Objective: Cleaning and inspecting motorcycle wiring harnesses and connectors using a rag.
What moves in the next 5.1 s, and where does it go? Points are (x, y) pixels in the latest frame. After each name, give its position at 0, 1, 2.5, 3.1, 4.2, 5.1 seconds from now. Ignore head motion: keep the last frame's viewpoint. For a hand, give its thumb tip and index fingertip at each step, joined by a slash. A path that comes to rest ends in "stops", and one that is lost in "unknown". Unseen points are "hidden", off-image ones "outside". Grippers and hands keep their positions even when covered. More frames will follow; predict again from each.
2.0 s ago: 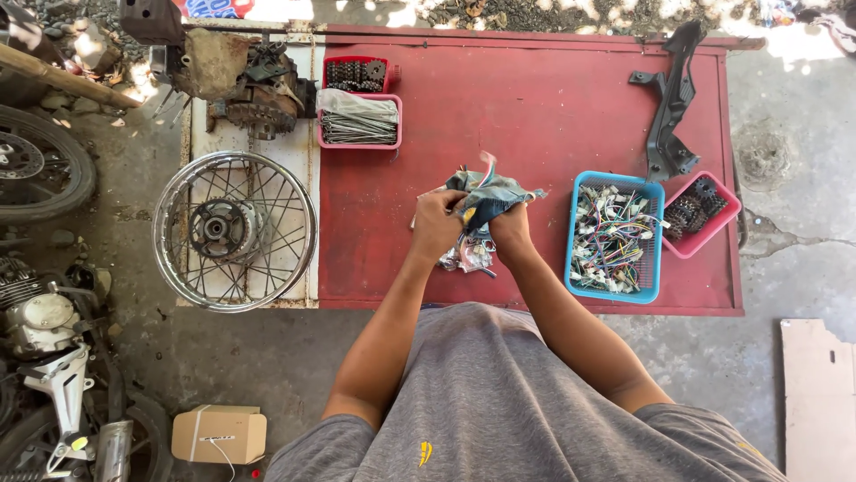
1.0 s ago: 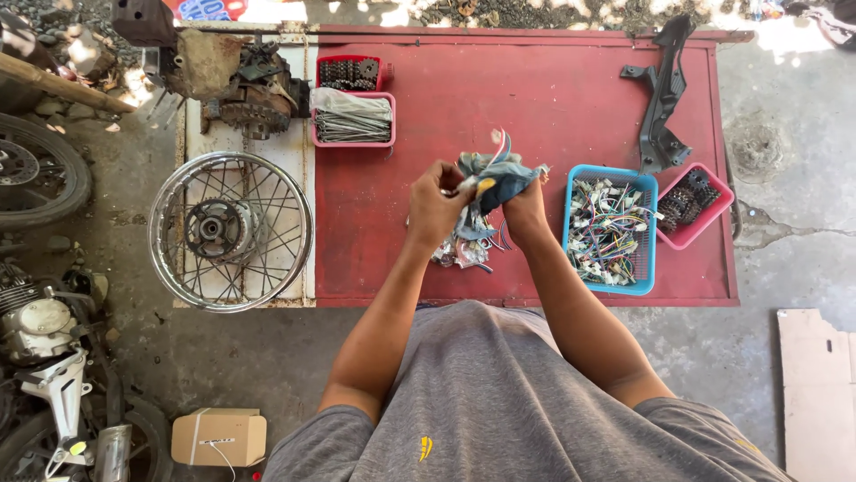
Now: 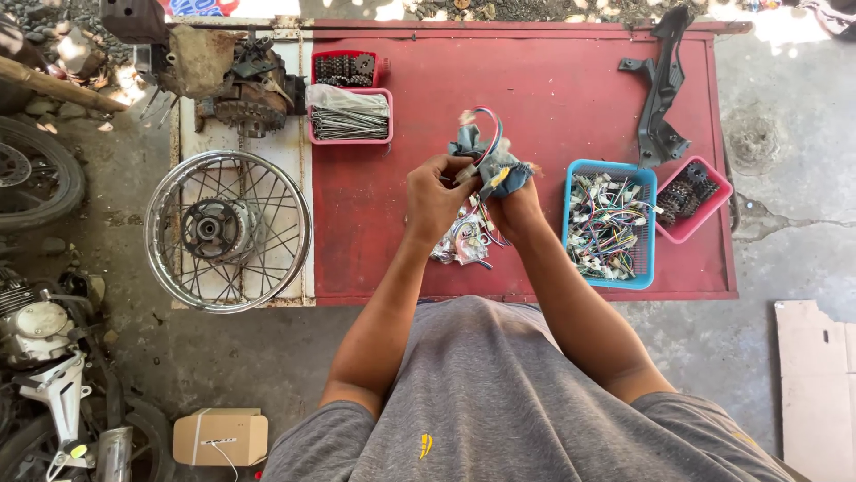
blue-grey rag with yellow patch: (495, 169) (527, 137) (516, 166) (514, 153) (489, 195) (493, 168)
short wiring harness with white connectors: (494, 138) (512, 144) (488, 137) (479, 170) (448, 177) (463, 156)
left hand: (481, 181)/(471, 165) (484, 185)/(471, 179) (481, 160)/(484, 163) (488, 189)/(483, 183) (431, 144)/(432, 149) (464, 157)/(463, 143)
right hand: (489, 169)/(497, 169) (556, 128)/(538, 131) (503, 170)/(502, 152) (517, 147)/(520, 135) (488, 187)/(489, 174) (472, 185)/(470, 171)

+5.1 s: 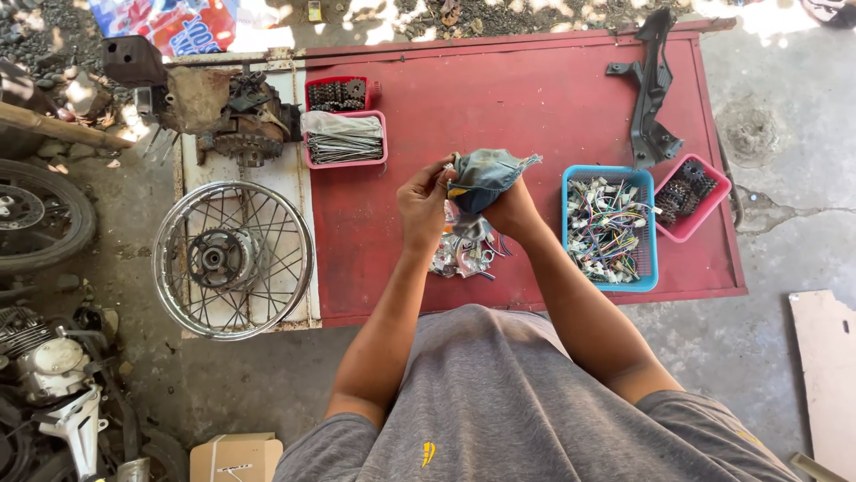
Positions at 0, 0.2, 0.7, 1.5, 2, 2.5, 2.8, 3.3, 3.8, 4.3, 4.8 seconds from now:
blue-grey rag with yellow patch: (481, 178) (482, 182) (482, 199) (477, 197) (473, 180) (477, 179) (480, 199) (472, 193) (488, 192) (484, 203) (478, 196)
short wiring harness with white connectors: (451, 169) (448, 177) (440, 186) (442, 178) (441, 171) (444, 171) (434, 174) (436, 170) (433, 159) (424, 154) (425, 161)
left hand: (451, 170)/(449, 156) (447, 174)/(449, 167) (422, 167)/(433, 166) (428, 160)/(438, 156) (447, 163)/(453, 161) (454, 159)/(460, 157) (411, 146)/(420, 142) (437, 156)/(434, 152) (459, 170)/(458, 167) (436, 156)/(440, 153) (455, 163)/(451, 163)
right hand: (462, 196)/(460, 182) (465, 204)/(462, 191) (469, 220)/(464, 206) (460, 215)/(458, 202) (462, 202)/(459, 197) (462, 194)/(462, 192) (462, 217)/(462, 211) (454, 214)/(452, 205) (468, 210)/(469, 197) (469, 223)/(466, 205) (461, 216)/(464, 200)

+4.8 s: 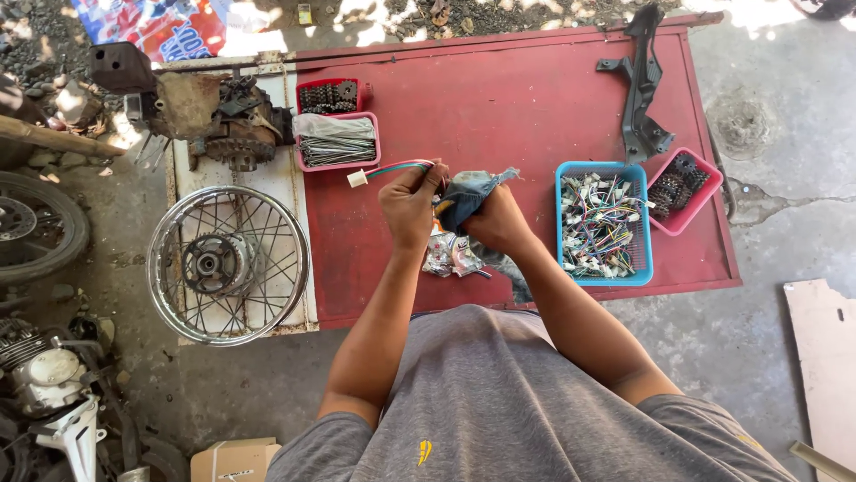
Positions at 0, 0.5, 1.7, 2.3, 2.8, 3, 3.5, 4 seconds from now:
blue-grey rag with yellow patch: (468, 197) (476, 199) (491, 178) (505, 170) (489, 184) (497, 185) (491, 189) (484, 195)
short wiring harness with white connectors: (415, 163) (453, 143) (468, 184) (484, 167) (486, 150) (494, 153) (482, 167) (478, 167)
left hand: (444, 165)/(441, 164) (457, 176)/(444, 177) (467, 203)/(463, 218) (469, 207)/(465, 220) (463, 191)/(470, 204) (471, 201)/(475, 211) (467, 194)/(476, 201) (467, 201)/(474, 209)
right hand: (452, 217)/(455, 200) (468, 205)/(457, 194) (488, 176)/(482, 163) (485, 182)/(481, 174) (477, 182)/(477, 191) (494, 180)/(491, 175) (483, 187)/(481, 186) (478, 196)/(475, 202)

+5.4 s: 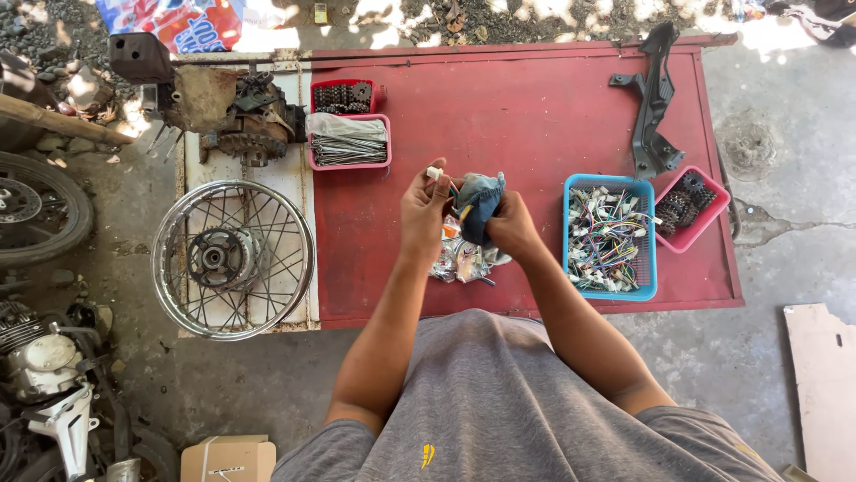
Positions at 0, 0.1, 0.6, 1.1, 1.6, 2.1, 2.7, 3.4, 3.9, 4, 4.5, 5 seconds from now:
blue-grey rag with yellow patch: (479, 204) (477, 204) (501, 187) (491, 192) (486, 195) (479, 196) (479, 210) (481, 217) (479, 210) (479, 212) (483, 201) (488, 200)
short wiring harness with white connectors: (445, 185) (445, 182) (430, 198) (435, 208) (433, 208) (402, 205) (400, 199) (404, 200) (402, 192) (403, 192) (402, 191) (419, 201)
left hand: (446, 176)/(444, 163) (438, 173)/(436, 160) (456, 186)/(458, 192) (477, 211)/(480, 218) (469, 210)/(474, 212) (458, 207)/(458, 211) (457, 218)/(455, 227) (455, 230)/(453, 235) (465, 207)/(467, 209) (467, 207)/(469, 209) (467, 201)/(468, 198) (471, 205)/(468, 193)
right hand: (463, 216)/(464, 216) (463, 221)/(464, 221) (486, 197)/(487, 199) (484, 193)/(483, 202) (478, 199)/(481, 207) (480, 200)/(482, 203) (476, 222)/(480, 222) (479, 232)/(484, 232) (471, 203)/(473, 203) (470, 205)/(475, 202) (480, 205)/(474, 204) (489, 200)/(481, 195)

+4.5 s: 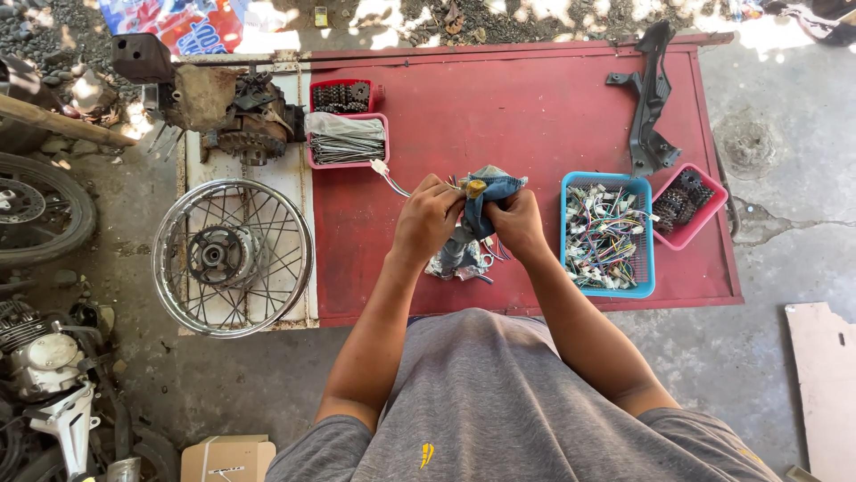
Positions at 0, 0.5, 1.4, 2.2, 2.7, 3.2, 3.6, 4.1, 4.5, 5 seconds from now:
blue-grey rag with yellow patch: (483, 201) (488, 200) (485, 188) (485, 191) (486, 193) (506, 179) (481, 185) (484, 200) (502, 186) (490, 206)
short wiring harness with white connectors: (403, 191) (420, 202) (454, 190) (454, 190) (456, 197) (451, 175) (459, 184) (471, 184) (488, 183) (487, 176)
left hand: (467, 201)/(468, 198) (471, 205)/(468, 193) (470, 193)/(471, 200) (463, 204)/(478, 208) (463, 202)/(476, 204) (446, 176)/(458, 185) (463, 196)/(475, 200) (475, 188)/(485, 199) (485, 184)/(491, 210) (487, 177)/(494, 203)
right hand: (481, 205)/(474, 204) (489, 200)/(481, 195) (480, 192)/(477, 195) (483, 196)/(475, 202) (478, 202)/(477, 200) (509, 176)/(510, 170) (484, 180)/(481, 186) (480, 179)/(476, 193) (514, 168)/(506, 185) (495, 166)/(490, 196)

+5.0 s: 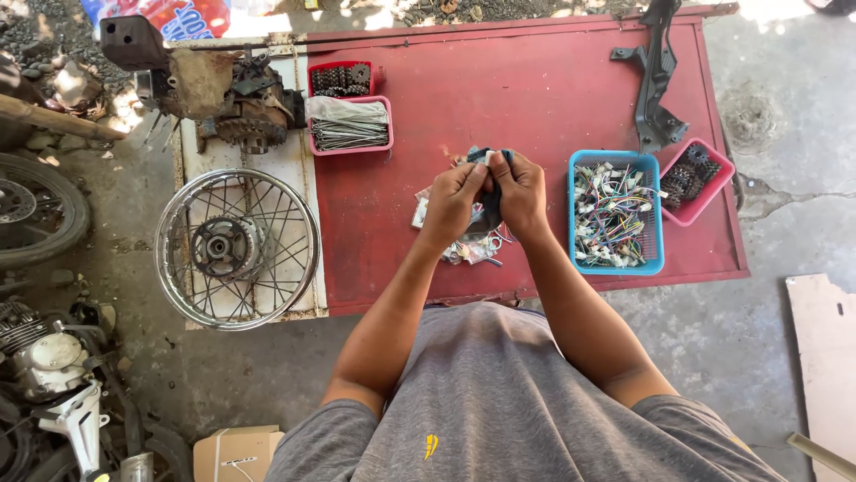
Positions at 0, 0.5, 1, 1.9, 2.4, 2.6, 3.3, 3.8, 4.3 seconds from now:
blue-grey rag with yellow patch: (487, 194) (472, 206) (474, 208) (518, 156) (491, 176) (496, 179) (513, 193) (502, 197) (540, 182)
short wiring harness with white connectors: (483, 163) (449, 144) (396, 150) (460, 162) (417, 190) (441, 186) (425, 178) (425, 182) (461, 173)
left hand: (483, 164)/(491, 191) (438, 130)/(457, 143) (366, 126)/(358, 122) (474, 161)/(469, 158) (477, 182)/(475, 179) (487, 183)/(483, 177) (499, 198)/(495, 189) (494, 200)/(495, 194) (496, 173)/(496, 164)
right hand: (490, 153)/(486, 184) (461, 190)/(467, 200) (465, 201)/(470, 201) (553, 136)/(536, 160) (491, 181)/(490, 170) (497, 183)/(498, 173) (512, 194)/(514, 182) (507, 205)/(500, 192) (555, 168)/(549, 156)

